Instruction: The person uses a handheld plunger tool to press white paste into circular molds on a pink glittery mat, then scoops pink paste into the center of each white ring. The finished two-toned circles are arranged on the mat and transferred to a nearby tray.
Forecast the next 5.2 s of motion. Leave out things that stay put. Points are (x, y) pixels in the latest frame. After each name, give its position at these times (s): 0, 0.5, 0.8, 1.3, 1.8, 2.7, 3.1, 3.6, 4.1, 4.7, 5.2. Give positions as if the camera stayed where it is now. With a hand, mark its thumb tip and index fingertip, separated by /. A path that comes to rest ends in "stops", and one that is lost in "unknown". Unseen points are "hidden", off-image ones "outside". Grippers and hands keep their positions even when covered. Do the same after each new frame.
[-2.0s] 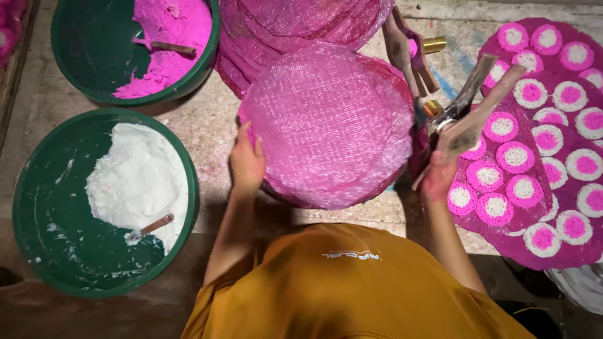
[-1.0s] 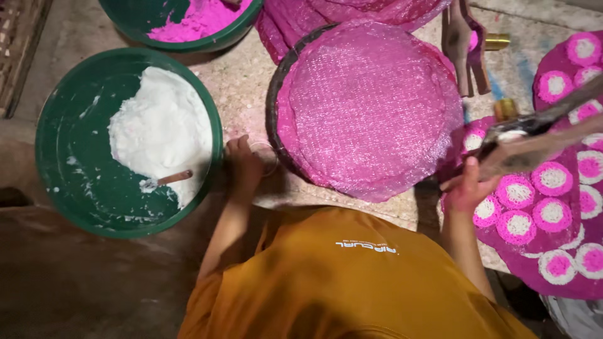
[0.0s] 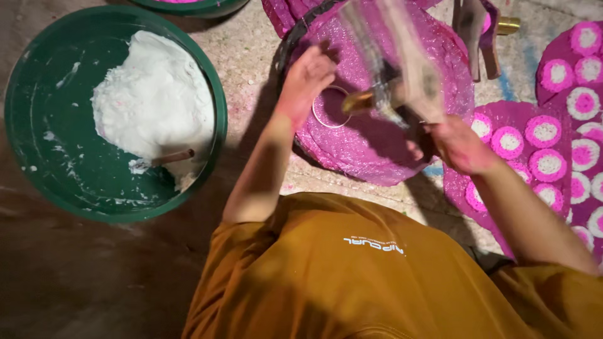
wooden press with brass nozzle: (405, 89) (354, 81) (347, 90) (348, 73) (385, 79) (472, 110) (475, 110) (483, 117) (461, 98) (327, 296) (80, 227)
thin white ring mold: (332, 106) (332, 106) (332, 106) (332, 106) (332, 106) (337, 110) (336, 109) (335, 110) (341, 44) stops
left hand: (321, 62)/(330, 40) (254, 28)/(281, 41) (253, 44)/(278, 58) (253, 12)/(278, 33) (298, 33)/(323, 32) (325, 143)/(338, 128) (340, 135)/(329, 77) (341, 136)/(333, 80) (396, 137)/(411, 54) (300, 271)/(311, 249) (46, 273)/(109, 224)
right hand: (437, 123)/(408, 125) (390, 85)/(405, 118) (376, 96)/(384, 119) (372, 83)/(377, 86) (423, 84)/(430, 107) (510, 145)/(457, 144) (509, 148)/(461, 146) (515, 154)/(464, 149) (456, 155)/(464, 137) (374, 310)/(382, 259) (165, 121)/(144, 96)

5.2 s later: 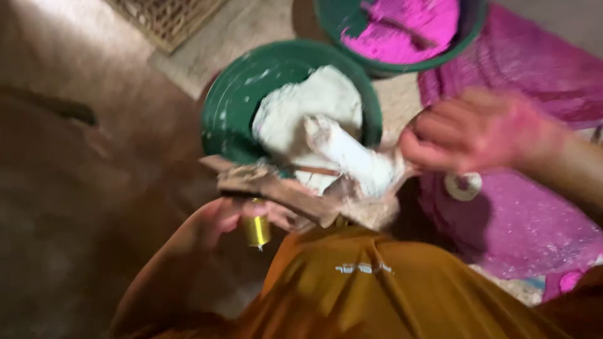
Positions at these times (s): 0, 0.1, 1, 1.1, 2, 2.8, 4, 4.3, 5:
wooden press with brass nozzle: (297, 188) (287, 165) (217, 140) (217, 140) (310, 158) (266, 120) (221, 95) (362, 140) (502, 271)
wooden-handled spatula: (316, 170) (316, 168) (317, 148) (330, 157) (337, 157) (353, 108) (324, 148) (328, 149) (338, 152)
left hand: (263, 209)/(305, 196) (263, 199)/(297, 187) (241, 141)/(222, 130) (242, 141)/(220, 129) (327, 164)/(325, 137) (288, 121)/(258, 92) (255, 113)/(251, 105) (360, 178)/(370, 174) (477, 295)/(505, 277)
right hand: (395, 146)/(399, 125) (370, 83)/(354, 80) (332, 153)/(312, 151) (360, 159)/(320, 159) (355, 161)/(337, 147) (411, 137)/(383, 109) (348, 156)/(334, 137) (468, 139)/(433, 67) (549, 317)/(602, 304)

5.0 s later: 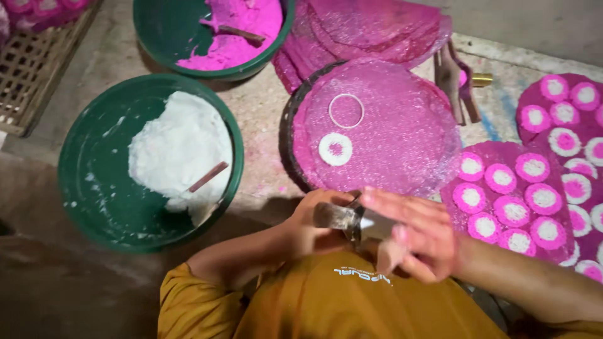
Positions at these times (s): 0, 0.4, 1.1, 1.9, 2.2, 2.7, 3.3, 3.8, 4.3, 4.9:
wooden press with brass nozzle: (356, 221) (402, 180) (450, 155) (407, 135) (366, 154) (361, 117) (361, 113) (348, 124) (449, 119) (500, 131)
thin white ring mold: (346, 110) (346, 110) (346, 110) (332, 131) (329, 115) (329, 115) (329, 115) (329, 115) (333, 135) (328, 99)
round pink mesh mat: (377, 130) (377, 130) (374, 128) (366, 95) (366, 95) (366, 95) (366, 95) (366, 95) (366, 95) (374, 122)
round dark woven tray: (367, 132) (367, 132) (367, 132) (360, 98) (360, 98) (360, 98) (360, 98) (360, 98) (360, 98) (369, 127)
left hand: (364, 247)/(378, 218) (384, 206)/(400, 177) (308, 145)/(288, 130) (333, 141)/(323, 111) (291, 96)/(330, 69) (289, 79)/(299, 68) (296, 75)/(304, 72) (283, 79)/(294, 79) (334, 164)/(333, 115) (311, 103)/(295, 77)
right hand: (390, 246)/(391, 224) (442, 237)/(406, 200) (444, 210)/(430, 179) (425, 183)/(402, 162) (408, 164)/(383, 189) (397, 114)/(387, 151) (386, 118)/(396, 148) (373, 129)/(377, 159) (496, 139)/(439, 153) (536, 168)/(471, 164)

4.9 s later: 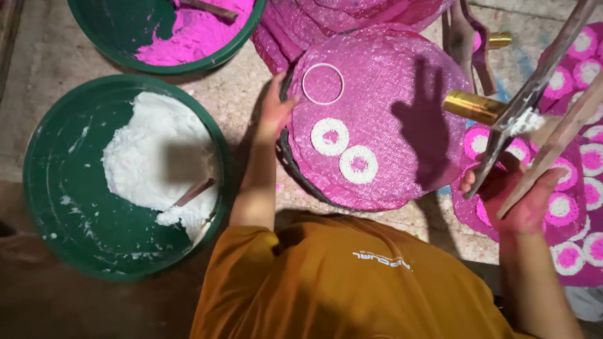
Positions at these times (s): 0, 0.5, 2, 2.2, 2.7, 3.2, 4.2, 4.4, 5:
wooden press with brass nozzle: (528, 124) (506, 119) (340, 105) (330, 108) (354, 91) (430, 72) (376, 285) (354, 324) (132, 228)
thin white ring mold: (322, 84) (321, 119) (320, 134) (320, 134) (320, 134) (327, 133) (319, 74) stops
round pink mesh mat: (377, 118) (373, 100) stops
round dark woven tray: (370, 122) (369, 109) stops
wooden-handled spatula: (191, 195) (191, 195) (191, 195) (191, 195) (191, 195) (191, 195) (191, 195) (191, 195) (171, 201)
left hand: (303, 91)/(283, 60) (318, 145)/(326, 134) (251, 66)/(269, 76) (236, 63)/(258, 75) (266, 61)/(290, 57) (334, 156)/(327, 101) (339, 268)/(366, 243) (311, 312)/(330, 295) (146, 249)/(162, 237)
right hand: (569, 173)/(489, 161) (548, 166)/(470, 159) (364, 112)/(376, 120) (351, 116)/(357, 123) (383, 97)/(402, 108) (470, 101)/(425, 110) (459, 314)/(451, 239) outside/(425, 304) (132, 122)/(95, 132)

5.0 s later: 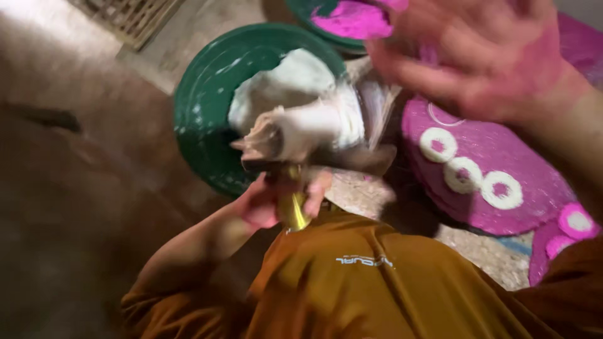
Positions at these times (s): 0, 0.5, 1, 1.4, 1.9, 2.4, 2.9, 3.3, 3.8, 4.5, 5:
wooden press with brass nozzle: (301, 151) (213, 140) (205, 137) (269, 137) (287, 132) (286, 124) (263, 109) (226, 106) (456, 206) (540, 249) outside
wooden-handled spatula: (311, 152) (295, 150) (319, 160) (361, 130) (358, 134) (351, 130) (327, 156) (328, 166) (319, 168) stops
left hand: (304, 172)/(315, 170) (229, 142)/(212, 133) (228, 130)/(192, 113) (280, 130)/(257, 97) (316, 147)/(309, 120) (302, 133)/(278, 93) (286, 114)/(234, 78) (252, 133)/(245, 116) (425, 235)/(445, 195) (505, 243)/(519, 229) (447, 122)/(449, 115)
right hand: (417, 64)/(408, 57) (306, 150)/(303, 149) (355, 158)/(309, 163) (396, 135)/(348, 128) (439, 153)/(394, 128) (412, 136)/(373, 115) (354, 167)/(338, 147) (355, 184)/(334, 162) (592, 200)/(602, 122) (583, 330)/(530, 274) outside/(592, 278)

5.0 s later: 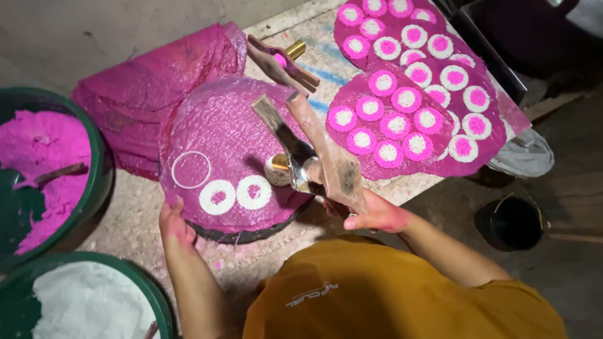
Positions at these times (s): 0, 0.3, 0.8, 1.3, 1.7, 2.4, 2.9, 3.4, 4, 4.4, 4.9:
wooden press with brass nozzle: (318, 168) (306, 161) (284, 147) (275, 154) (232, 218) (178, 227) (170, 216) (201, 195) (268, 142) (294, 129) (279, 137)
thin white ring mold: (191, 169) (191, 169) (209, 208) (212, 211) (212, 225) (212, 225) (212, 225) (212, 225) (207, 225) (185, 187) (196, 217)
round pink mesh mat: (236, 155) (226, 166) (229, 166) (229, 166) (229, 166) (229, 166) (229, 166) (229, 166) (229, 166) (234, 167) (221, 184)
round dark woven tray: (236, 165) (228, 173) (234, 174) (234, 174) (234, 174) (234, 174) (234, 174) (234, 174) (234, 174) (237, 174) (224, 187)
left hand: (180, 197)/(178, 188) (207, 229)/(192, 217) (226, 231)/(218, 216) (220, 223)/(196, 209) (117, 250)/(117, 209) (79, 276)/(89, 254) (69, 251)/(87, 234) (118, 226)/(122, 208) (220, 243)/(176, 208) (167, 196)/(129, 182) (198, 232)/(191, 226)
right hand: (348, 227)/(324, 196) (329, 215)/(310, 189) (315, 204)/(292, 167) (306, 202)/(283, 162) (280, 196)/(295, 213) (202, 212)/(246, 219) (191, 210)/(213, 198) (229, 180)/(248, 171) (309, 151)/(283, 154) (336, 143)/(306, 147) (319, 151)/(293, 155)

